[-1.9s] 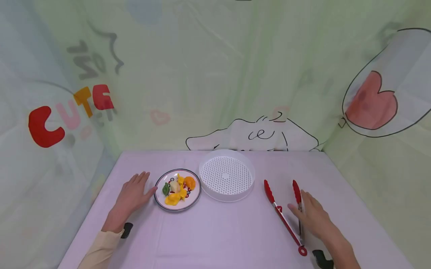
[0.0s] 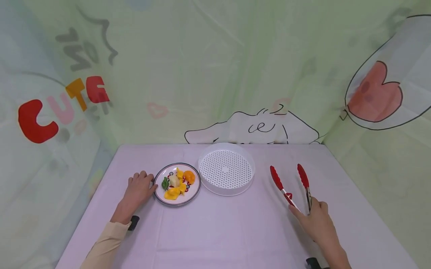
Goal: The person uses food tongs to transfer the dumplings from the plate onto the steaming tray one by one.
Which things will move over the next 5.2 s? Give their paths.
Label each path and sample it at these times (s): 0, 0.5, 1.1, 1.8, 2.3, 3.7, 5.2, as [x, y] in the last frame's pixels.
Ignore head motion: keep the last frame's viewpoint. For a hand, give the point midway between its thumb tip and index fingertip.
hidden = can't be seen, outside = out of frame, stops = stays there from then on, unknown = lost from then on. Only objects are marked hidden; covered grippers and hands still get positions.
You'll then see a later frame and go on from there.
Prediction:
red-tipped metal tongs: [297, 197] [282, 187] [247, 186] [215, 196] [208, 197] [203, 192] [228, 173]
yellow dumpling: [182, 188] [182, 188] [182, 188] [182, 188] [182, 188] [183, 181] [207, 157]
right hand: [308, 204] [292, 195] [262, 191] [232, 199] [226, 204] [219, 199] [242, 179]

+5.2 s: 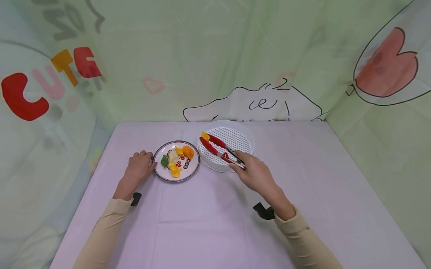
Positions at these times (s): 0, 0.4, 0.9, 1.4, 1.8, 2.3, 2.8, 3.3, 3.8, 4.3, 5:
red-tipped metal tongs: [227, 153] [237, 150] [242, 149] [241, 150] [239, 149] [226, 151] [207, 165] [198, 176] [196, 176] [195, 176] [198, 172]
yellow dumpling: [205, 137] [218, 135] [225, 140] [224, 143] stops
yellow dumpling: [174, 170] [174, 170] [174, 170] [174, 170] [174, 170] [174, 170] [174, 170] [174, 170] [174, 170] [175, 166] [178, 161]
right hand: [242, 159] [252, 156] [257, 157] [257, 158] [255, 155] [243, 157] [222, 170] [214, 182] [212, 182] [211, 183] [213, 179]

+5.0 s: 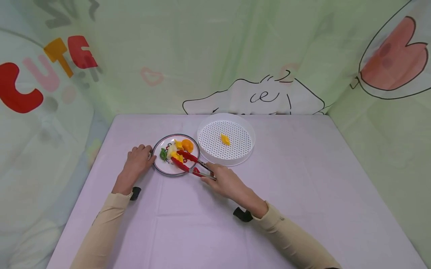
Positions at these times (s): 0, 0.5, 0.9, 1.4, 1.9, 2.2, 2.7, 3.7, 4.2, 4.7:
red-tipped metal tongs: [197, 167] [202, 161] [208, 154] [222, 145] [231, 147] [230, 148] [231, 150] [212, 149] [205, 151] [203, 148]
yellow dumpling: [177, 156] [177, 147] [185, 139] [200, 131] [212, 139] [211, 141] stops
right hand: [213, 174] [216, 167] [224, 160] [239, 151] [246, 152] [245, 153] [246, 155] [229, 153] [221, 154] [218, 151]

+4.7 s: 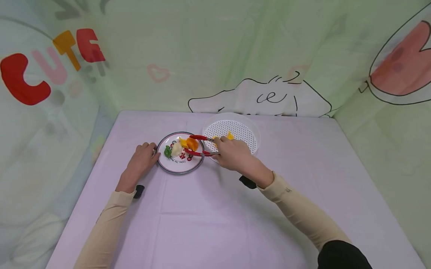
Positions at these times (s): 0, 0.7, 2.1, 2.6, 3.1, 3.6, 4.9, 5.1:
red-tipped metal tongs: [209, 147] [208, 147] [219, 137] [233, 134] [235, 135] [235, 135] [217, 140] [212, 140]
orange dumpling: [193, 144] [192, 144] [198, 129] [214, 123] [217, 128] [219, 130] stops
right hand: [224, 151] [223, 151] [235, 143] [249, 138] [249, 141] [250, 141] [233, 144] [228, 145]

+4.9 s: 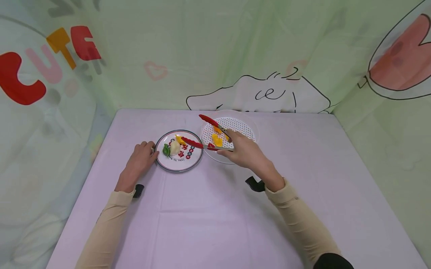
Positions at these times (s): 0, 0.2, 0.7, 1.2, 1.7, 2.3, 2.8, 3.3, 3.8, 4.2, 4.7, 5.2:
red-tipped metal tongs: [215, 138] [211, 138] [201, 141] [200, 145] [199, 147] [198, 146] [199, 145] [201, 145] [199, 146] [199, 145] [201, 144] [205, 141]
right hand: [231, 141] [226, 142] [216, 146] [214, 150] [213, 153] [213, 153] [213, 151] [215, 151] [214, 152] [213, 152] [215, 152] [221, 147]

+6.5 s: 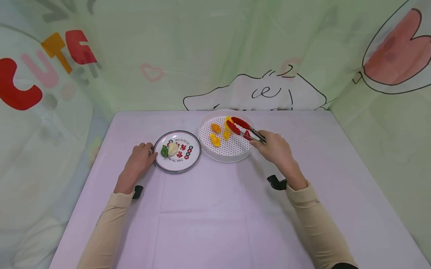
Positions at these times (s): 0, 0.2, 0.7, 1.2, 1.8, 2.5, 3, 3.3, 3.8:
red-tipped metal tongs: [249, 132] [252, 132] [251, 134] [250, 131] [217, 142] [198, 149] [194, 151] stops
right hand: [263, 139] [266, 140] [267, 144] [265, 138] [234, 145] [214, 151] [209, 153] stops

